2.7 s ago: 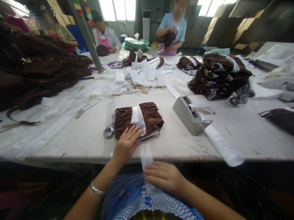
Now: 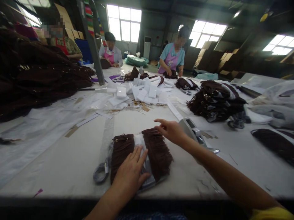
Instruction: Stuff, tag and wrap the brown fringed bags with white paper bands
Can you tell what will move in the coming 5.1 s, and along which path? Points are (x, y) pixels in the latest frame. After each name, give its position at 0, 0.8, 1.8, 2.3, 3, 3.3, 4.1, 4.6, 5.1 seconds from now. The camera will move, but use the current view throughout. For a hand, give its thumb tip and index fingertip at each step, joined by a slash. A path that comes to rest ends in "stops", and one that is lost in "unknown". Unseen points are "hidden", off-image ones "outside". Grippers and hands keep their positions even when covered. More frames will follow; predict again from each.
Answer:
white paper band: (141, 149) (141, 148) (140, 146) (140, 148) (140, 144) (141, 144) (145, 159) stops
left hand: (144, 172)/(147, 150) (146, 169)/(148, 152) (146, 170)/(148, 152) (147, 174)/(149, 152) (149, 177)/(150, 153) (146, 171)/(150, 151) (139, 163)/(139, 155) (144, 192)/(153, 177) (119, 202)/(127, 195)
right hand: (156, 127)/(154, 121) (222, 145)/(219, 145) (198, 158)/(193, 158) (138, 139)/(141, 138) (137, 130)/(139, 127) (140, 131)/(134, 130) (166, 186)/(157, 181) (169, 188)/(163, 182) (177, 160)/(175, 159)

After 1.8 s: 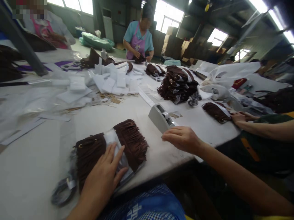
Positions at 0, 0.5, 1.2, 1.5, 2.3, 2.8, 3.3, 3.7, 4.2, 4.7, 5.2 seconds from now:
brown fringed bag: (111, 156) (111, 156) (111, 156) (111, 156) (117, 155) (118, 155) (116, 156) stops
white paper band: (113, 143) (114, 146) (114, 141) (114, 141) (119, 155) stops
left hand: (123, 165)/(123, 147) (125, 168)/(124, 147) (128, 170)/(125, 147) (124, 166)/(124, 146) (113, 163)/(111, 153) (122, 187)/(129, 170) (90, 216)/(99, 203) (119, 185)/(128, 168) (118, 185)/(128, 168) (79, 196)/(87, 182) (52, 188)/(51, 195)
right hand: (167, 139)/(163, 141) (108, 137)/(113, 134) (108, 126)/(110, 123) (111, 127)/(103, 127) (143, 172)/(134, 172) (146, 174)/(139, 172) (150, 147)/(149, 145) (146, 133)/(147, 133) (149, 123)/(145, 126) (142, 132)/(137, 131) (128, 157)/(117, 151)

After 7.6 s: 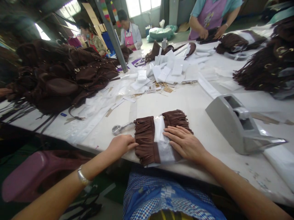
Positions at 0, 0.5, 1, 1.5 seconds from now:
left hand: (137, 144)/(133, 146) (140, 143)/(149, 142) (131, 142)/(137, 140) (137, 156)/(142, 154)

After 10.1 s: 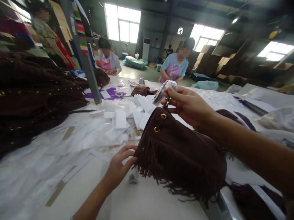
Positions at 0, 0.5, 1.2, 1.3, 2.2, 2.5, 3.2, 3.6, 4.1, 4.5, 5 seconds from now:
brown fringed bag: (179, 156) outside outside outside outside outside outside outside outside outside outside
left hand: (135, 157)/(138, 156) outside outside outside outside outside outside outside outside outside outside
right hand: (165, 87)/(166, 93) (181, 174)/(182, 179) outside outside outside outside outside outside outside outside outside

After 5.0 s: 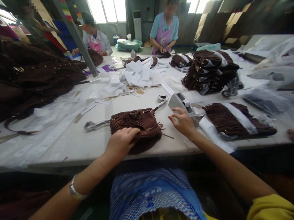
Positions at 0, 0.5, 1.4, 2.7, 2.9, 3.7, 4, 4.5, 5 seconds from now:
brown fringed bag: (136, 129) (134, 128) (134, 125) (130, 122) (130, 122) (130, 123) (132, 125) stops
left hand: (134, 138)/(139, 133) (132, 146)/(142, 139) (131, 135)/(138, 129) (129, 139)/(138, 129) (135, 147)/(140, 134) (129, 145)/(135, 140) stops
right hand: (168, 118)/(167, 120) (153, 140)/(147, 139) (126, 159)/(122, 142) (129, 162)/(132, 140) (136, 159)/(135, 145) (136, 145)/(128, 136) (157, 113)/(157, 108) (151, 111)/(152, 103) (147, 111)/(145, 105)

